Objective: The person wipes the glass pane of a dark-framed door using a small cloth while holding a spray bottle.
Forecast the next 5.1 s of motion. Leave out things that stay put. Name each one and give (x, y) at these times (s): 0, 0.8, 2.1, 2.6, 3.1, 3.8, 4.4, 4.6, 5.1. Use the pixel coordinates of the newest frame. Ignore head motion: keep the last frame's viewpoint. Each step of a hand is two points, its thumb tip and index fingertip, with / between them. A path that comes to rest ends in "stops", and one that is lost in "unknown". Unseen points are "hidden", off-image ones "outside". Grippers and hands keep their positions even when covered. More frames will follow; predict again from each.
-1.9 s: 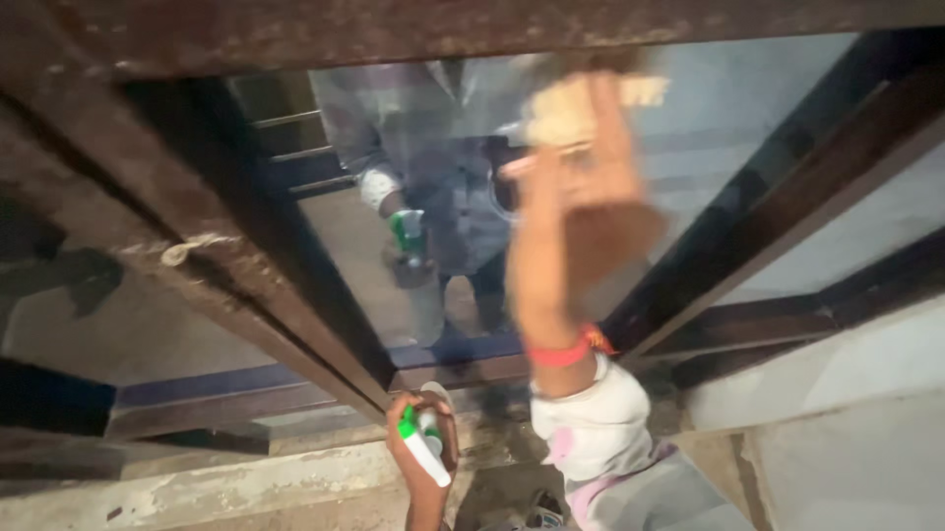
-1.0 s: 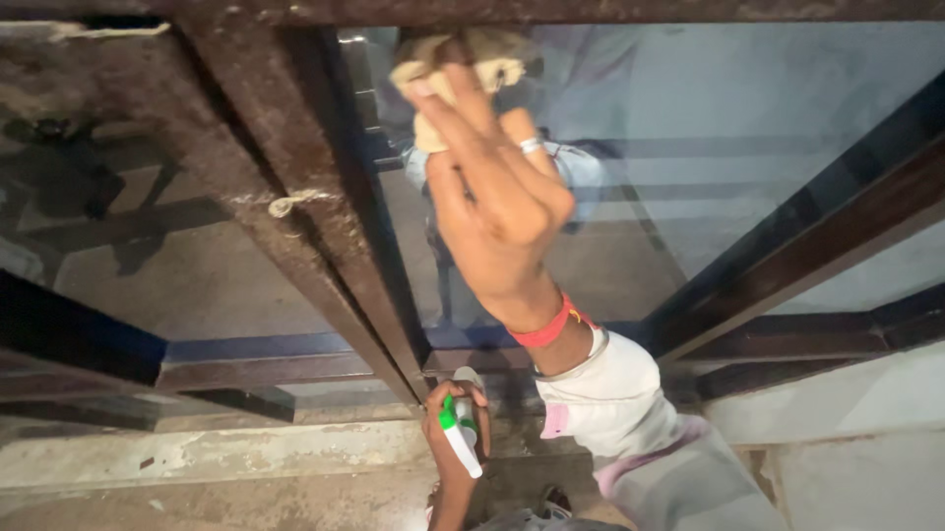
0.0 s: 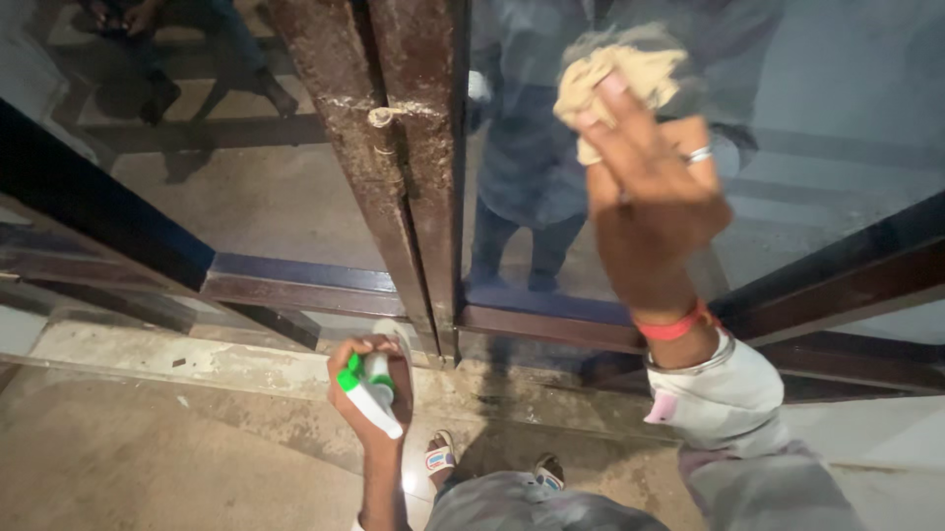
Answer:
small beige cloth: (617, 86) (630, 106) (508, 259) (851, 67) (553, 254) outside outside outside (894, 262)
spray bottle with green and white trigger head: (372, 388) (461, 357) (464, 348) (455, 348) (456, 348) (453, 345) (459, 345) stops
left hand: (393, 348)/(364, 341) (478, 336)/(460, 313) (479, 325)/(465, 304) (478, 324)/(460, 302) (478, 329)/(458, 303) (479, 327)/(457, 301) (485, 327)/(464, 303) (488, 325)/(468, 305) (492, 324)/(472, 302)
right hand: (601, 140)/(579, 115) (615, 156)/(627, 131) (532, 289)/(503, 266) (838, 120)/(832, 107) (586, 296)/(558, 269) outside outside outside (843, 278)/(874, 267)

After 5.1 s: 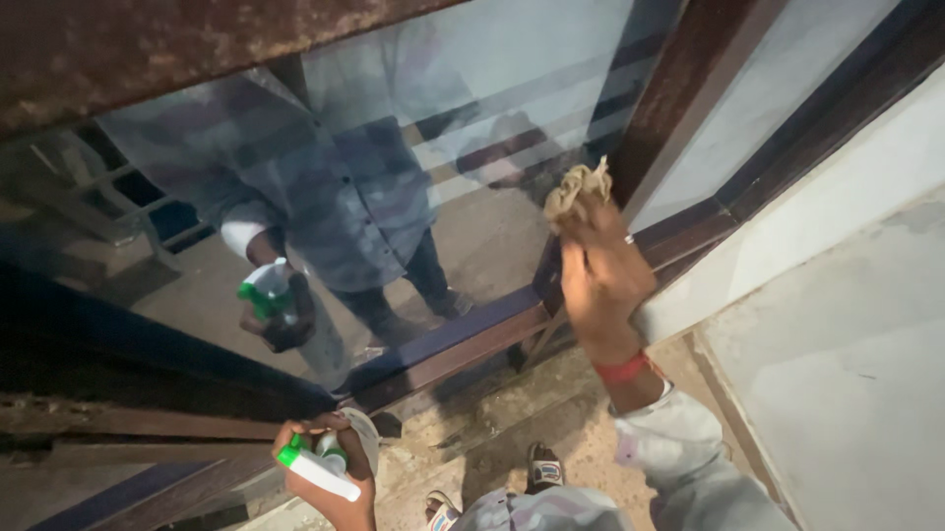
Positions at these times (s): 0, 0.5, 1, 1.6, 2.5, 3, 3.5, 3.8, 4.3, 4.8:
small beige cloth: (579, 193) (600, 95) (562, 188) (498, 255) (627, 116) (394, 259) (609, 100) (568, 234) (586, 213) (559, 246)
spray bottle with green and white trigger head: (323, 463) (333, 468) (305, 469) (319, 469) (316, 478) (323, 477) (314, 487) (324, 479) (344, 478) (328, 478)
left hand: (342, 424)/(307, 421) (350, 429)/(315, 428) (329, 427)/(288, 423) (341, 428)/(301, 425) (338, 432)/(297, 432) (341, 437)/(305, 438) (336, 440)/(295, 444) (345, 436)/(302, 437) (359, 434)/(325, 438) (346, 439)/(309, 437)
right hand: (559, 223)/(566, 208) (577, 165)/(575, 130) (551, 213)/(554, 197) (493, 285)/(492, 257) (622, 138)/(663, 104) (423, 284)/(395, 265) (594, 135)/(595, 142) (563, 245)/(568, 231) (580, 224)/(587, 213) (555, 262)/(562, 243)

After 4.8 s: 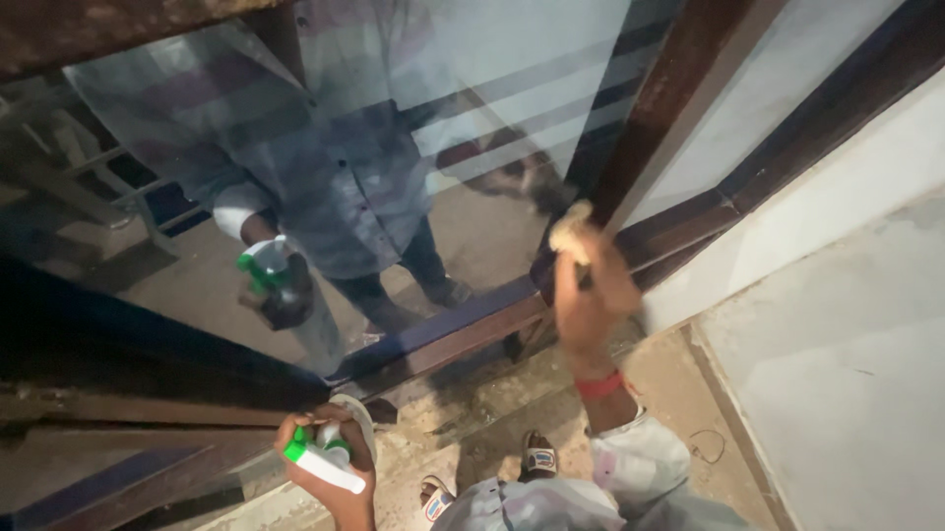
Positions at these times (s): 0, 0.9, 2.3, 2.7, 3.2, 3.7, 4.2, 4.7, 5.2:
small beige cloth: (570, 232) (558, 216) (576, 193) (399, 316) (570, 215) (564, 233) (536, 282) (542, 291) (482, 310)
spray bottle with green and white trigger head: (328, 457) (344, 464) (321, 474) (320, 471) (326, 477) (323, 472) (339, 464) (339, 469) (353, 471)
left hand: (347, 419)/(310, 416) (360, 426)/(325, 424) (345, 430)/(302, 431) (344, 428)/(299, 432) (346, 431)/(305, 435) (347, 427)/(305, 430) (356, 422)/(323, 422) (361, 425)/(326, 428) (378, 427)/(340, 424)
right hand: (565, 248)/(574, 229) (538, 236)/(547, 216) (564, 204)/(574, 205) (403, 339)/(397, 329) (566, 234)/(569, 225) (567, 251)/(569, 251) (533, 298)/(535, 293) (536, 298)/(547, 286) (480, 319)/(486, 303)

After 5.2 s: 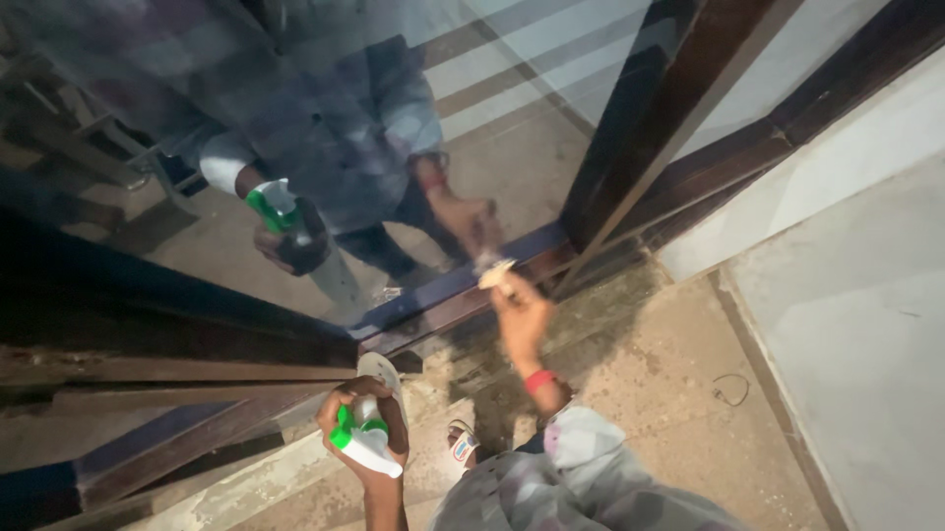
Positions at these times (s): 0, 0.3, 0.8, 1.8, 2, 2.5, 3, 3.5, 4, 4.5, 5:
small beige cloth: (496, 274) (559, 249) (570, 239) (464, 277) (568, 213) (569, 208) (537, 215) (433, 292) (520, 212) (435, 312) (437, 312)
spray bottle with green and white trigger head: (366, 437) (362, 436) (356, 434) (352, 435) (332, 442) (344, 442) (360, 432) (360, 427) (341, 448) (323, 460) (319, 474)
left hand: (390, 393)/(351, 391) (384, 394)/(351, 393) (375, 391)/(340, 391) (368, 394)/(331, 393) (351, 394)/(315, 402) (361, 400)/(324, 405) (376, 391)/(339, 393) (367, 390)/(335, 389) (357, 402)/(320, 411) (342, 413)/(300, 422) (340, 426)/(301, 432)
right hand: (494, 284)/(500, 267) (552, 256)/(559, 248) (561, 249)/(564, 237) (466, 294)/(471, 276) (563, 233)/(574, 220) (559, 227)/(573, 209) (538, 234)/(549, 216) (445, 305)/(443, 294) (516, 227)/(522, 213) (441, 325)/(440, 314) (432, 319)/(439, 317)

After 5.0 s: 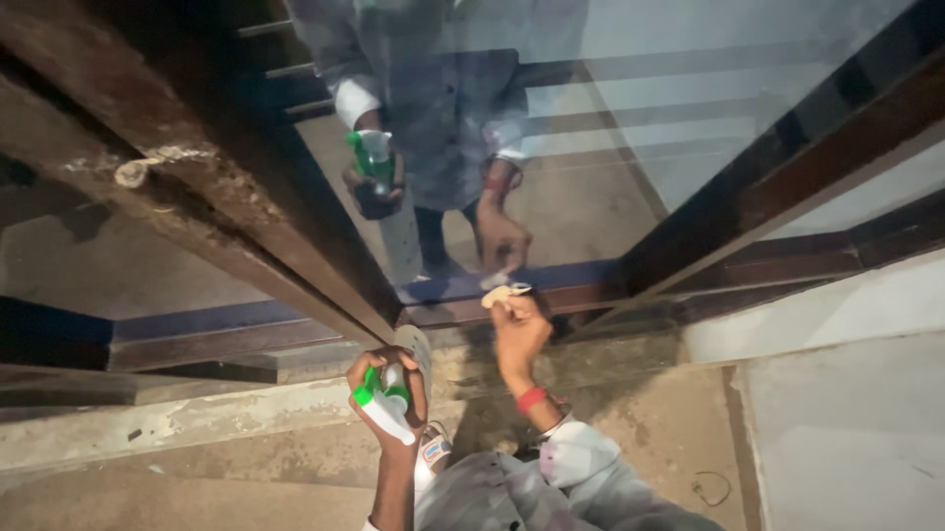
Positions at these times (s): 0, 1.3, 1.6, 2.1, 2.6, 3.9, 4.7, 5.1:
small beige cloth: (503, 295) (455, 282) (439, 231) (408, 304) (487, 297) (429, 273) (544, 272) (486, 297)
spray bottle with green and white trigger head: (387, 401) (370, 394) (368, 402) (353, 420) (336, 438) (345, 437) (360, 429) (350, 437)
left hand: (414, 365)/(383, 357) (402, 359)/(367, 352) (394, 368)/(361, 361) (378, 378)/(341, 374) (365, 400)/(329, 393) (378, 402)/(342, 394) (391, 397)/(356, 386) (383, 406)/(347, 390)
right hand: (496, 300)/(504, 301) (453, 299)/(455, 289) (440, 251)/(441, 241) (415, 324)/(400, 311) (488, 314)/(488, 301) (418, 291)/(418, 284) (526, 283)/(536, 281) (479, 314)/(485, 305)

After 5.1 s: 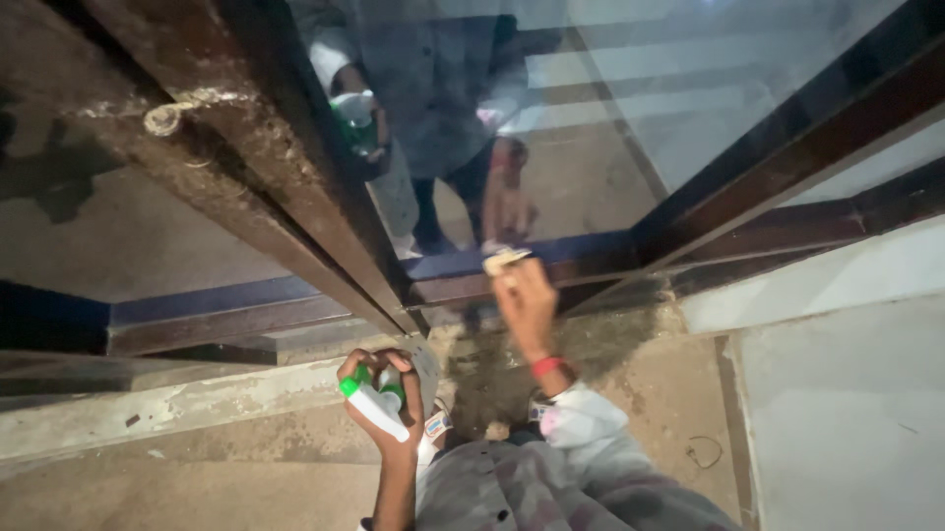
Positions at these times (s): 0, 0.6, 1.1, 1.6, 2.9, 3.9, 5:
small beige cloth: (505, 261) (509, 269) (426, 276) (706, 193) (709, 133) outside outside
spray bottle with green and white trigger head: (378, 398) (360, 416) (364, 408) (415, 376) (466, 292) (464, 293) (456, 296)
left hand: (409, 368)/(373, 352) (390, 379)/(352, 369) (394, 376)/(353, 365) (447, 339)/(414, 327) (488, 272)/(463, 249) (488, 270)/(459, 250) (485, 274)/(448, 253)
right hand: (498, 279)/(504, 269) (501, 274)/(509, 274) (426, 289)/(424, 279) (685, 205)/(694, 212) (691, 162)/(707, 166) (709, 14)/outside (438, 26)/outside

